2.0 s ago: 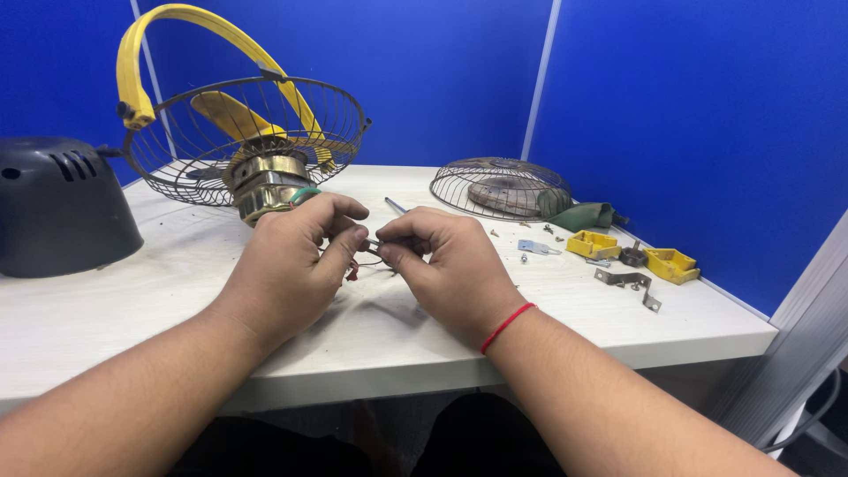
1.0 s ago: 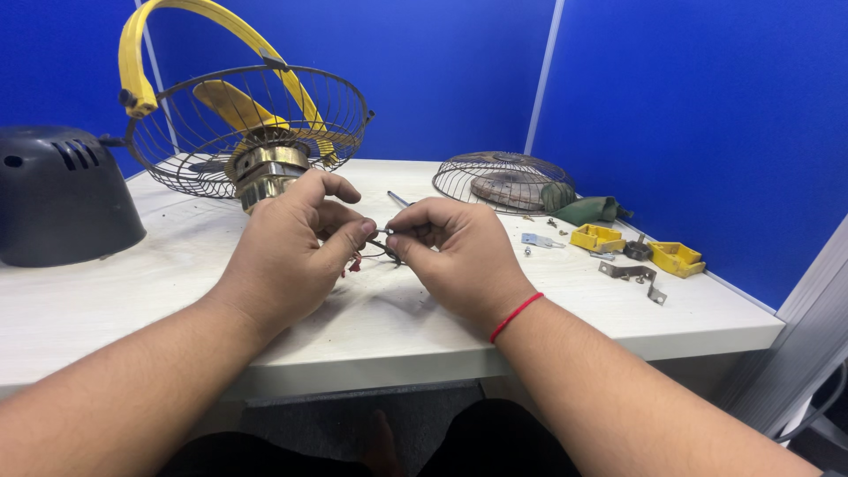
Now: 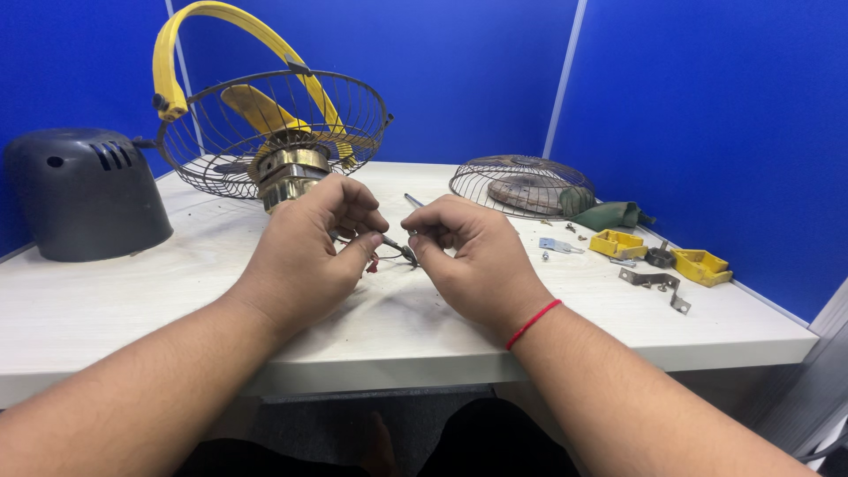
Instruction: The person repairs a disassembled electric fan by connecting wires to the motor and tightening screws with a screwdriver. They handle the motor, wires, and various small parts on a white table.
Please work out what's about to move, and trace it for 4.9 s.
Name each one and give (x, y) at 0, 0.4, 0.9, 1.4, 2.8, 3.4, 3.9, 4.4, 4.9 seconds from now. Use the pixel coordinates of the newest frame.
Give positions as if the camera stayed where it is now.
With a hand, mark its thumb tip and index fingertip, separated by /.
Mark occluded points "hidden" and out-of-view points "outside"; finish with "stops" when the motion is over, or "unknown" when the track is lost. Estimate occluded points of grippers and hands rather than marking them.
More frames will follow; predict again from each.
left hand: (378, 240)/(374, 213) (382, 242)/(368, 214) (384, 240)/(364, 214) (385, 234)/(379, 227) (391, 244)/(382, 223) (389, 242)/(381, 222) (392, 245)/(381, 220) (389, 242)/(388, 241) (384, 238)/(386, 239)
right hand: (410, 240)/(401, 229) (405, 247)/(402, 241) (404, 245)/(401, 237) (403, 244)/(401, 235) (405, 228)/(403, 225) (405, 246)/(405, 237) (406, 246)/(405, 249) (407, 242)/(404, 243) (411, 222)/(407, 252)

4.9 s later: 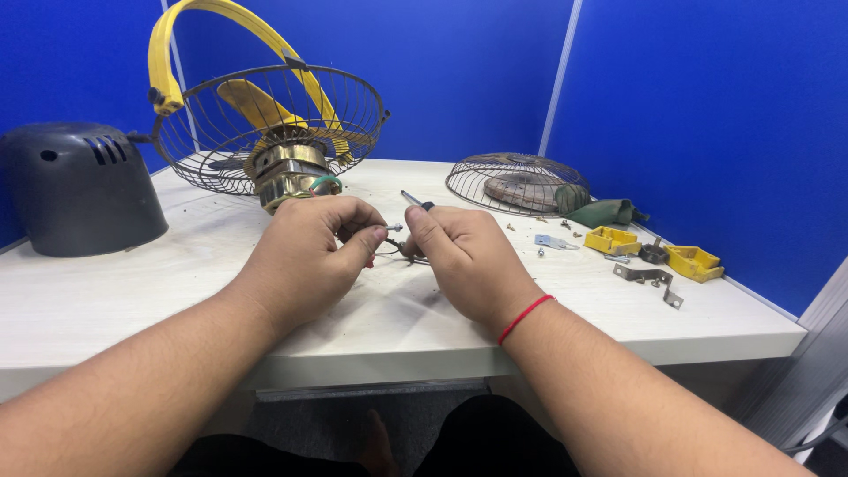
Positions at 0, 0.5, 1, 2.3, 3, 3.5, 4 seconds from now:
right hand: (407, 217)/(403, 248) (400, 247)/(400, 228) (409, 261)/(400, 256) (413, 257)/(395, 235) (420, 255)/(402, 226) (397, 247)/(397, 236) (405, 240)/(405, 236)

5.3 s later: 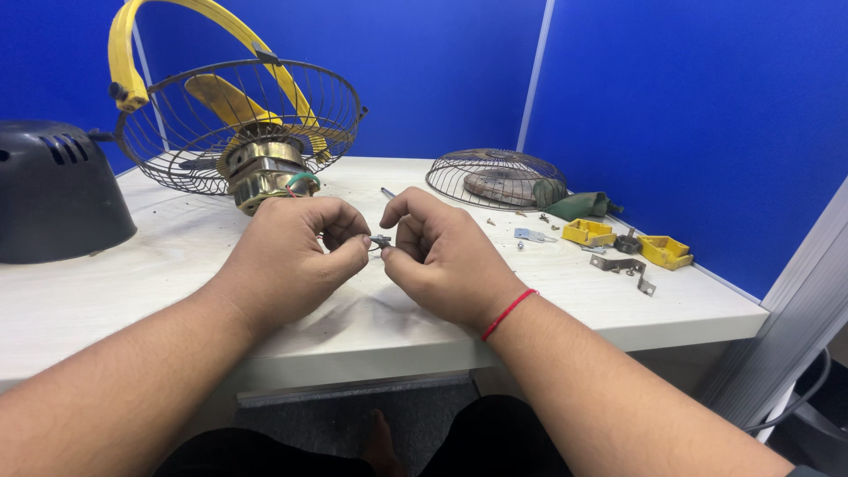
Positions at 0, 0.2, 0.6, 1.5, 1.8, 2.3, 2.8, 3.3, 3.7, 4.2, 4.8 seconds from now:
right hand: (389, 255)/(386, 238) (382, 249)/(384, 248) (380, 254)/(382, 249) (380, 258)/(385, 252) (383, 260)/(383, 243) (381, 264)/(381, 247) (378, 251)/(380, 257) (377, 255)/(382, 252) (376, 255)/(380, 251) (380, 245)/(377, 250) (376, 241)/(378, 256)

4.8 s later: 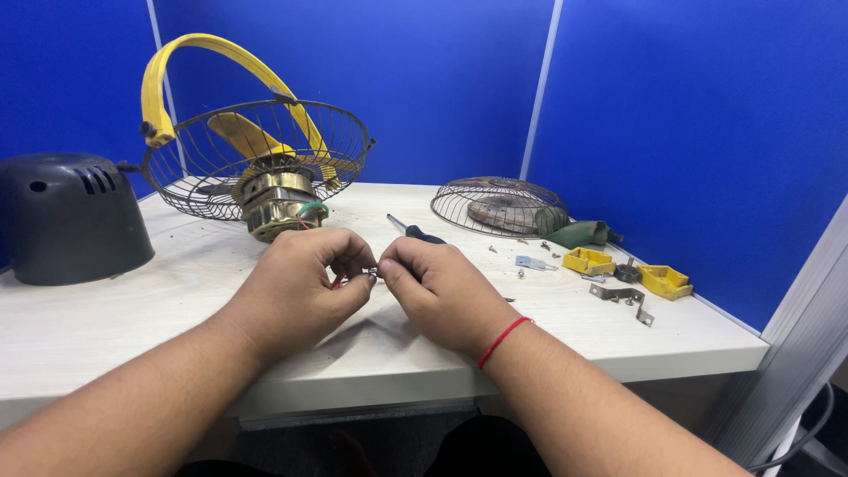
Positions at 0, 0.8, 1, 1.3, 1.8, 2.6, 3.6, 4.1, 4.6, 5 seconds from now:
left hand: (370, 281)/(368, 274) (373, 273)/(364, 271) (373, 270)/(368, 271) (370, 269)/(366, 270) (376, 276)/(367, 266) (371, 284)/(367, 256) (372, 260)/(369, 259) (372, 260)/(371, 270) (374, 276)/(365, 264) (370, 264)/(368, 260)

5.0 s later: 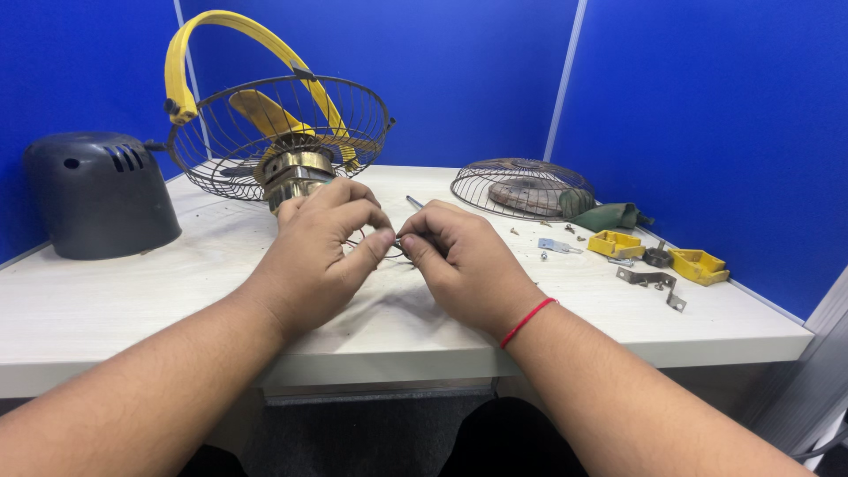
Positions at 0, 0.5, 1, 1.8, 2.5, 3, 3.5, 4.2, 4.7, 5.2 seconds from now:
small silver bolt: (398, 241) (468, 240) (560, 274) stops
small silver bolt: (545, 256) (545, 256) (545, 256) (388, 254) (400, 247) stops
left hand: (388, 242)/(386, 238) (394, 262)/(388, 230) (391, 261)/(385, 239) (382, 270)/(393, 248) (389, 255)/(384, 246) (385, 263)/(385, 248) (393, 255)/(389, 230) (386, 264)/(389, 232) (390, 248)/(381, 249) (391, 261)/(387, 248)
right hand: (405, 245)/(404, 248) (483, 250)/(486, 247) (563, 239)/(547, 236) (404, 266)/(405, 260) (406, 260)/(410, 254) (406, 257)/(410, 252) stops

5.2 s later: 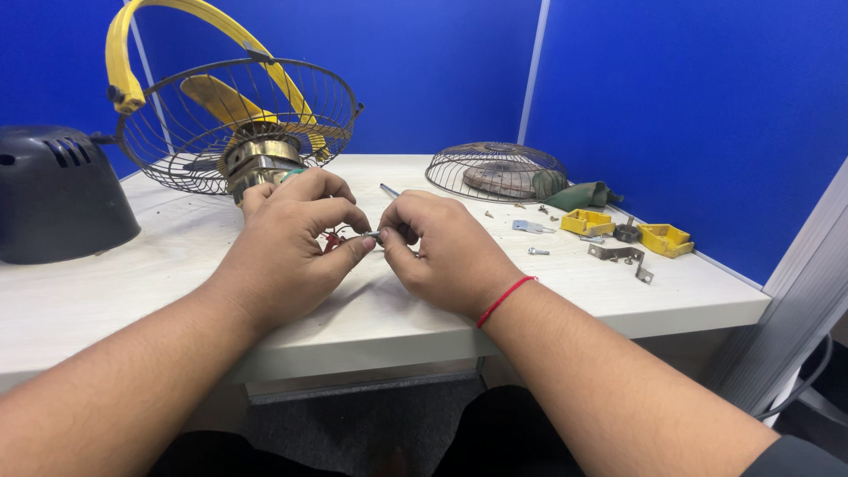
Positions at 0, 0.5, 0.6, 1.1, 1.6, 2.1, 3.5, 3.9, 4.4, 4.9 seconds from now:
fan motor with wire guard and yellow blades: (244, 126) (244, 126) (244, 126) (244, 126) (244, 126) (244, 126) (251, 129) (244, 132) (260, 113) (238, 122)
black-handled screwdriver: (391, 192) (391, 192) (391, 192) (391, 192) (391, 192) (391, 192) (391, 192) (391, 192) (417, 213) (414, 174)
small silver bolt: (372, 236) (374, 236) (373, 236) (372, 234) (548, 244) (547, 254) (547, 254) hidden hidden hidden
left hand: (366, 250)/(361, 237) (367, 252)/(360, 239) (368, 251)/(361, 241) (368, 251)/(363, 227) (368, 249)/(362, 214) (361, 247)/(358, 217) (268, 142)/(252, 169) (285, 153)/(234, 173) (261, 115)/(288, 130) (229, 100)/(268, 109)
right hand: (382, 239)/(386, 237) (384, 242)/(386, 239) (385, 243)/(387, 240) (388, 242)/(387, 238) (565, 250)/(562, 244) (557, 262)/(558, 246) (550, 255)/(553, 233) (542, 256)/(546, 228) (420, 224)/(458, 190) (438, 190)/(443, 178)

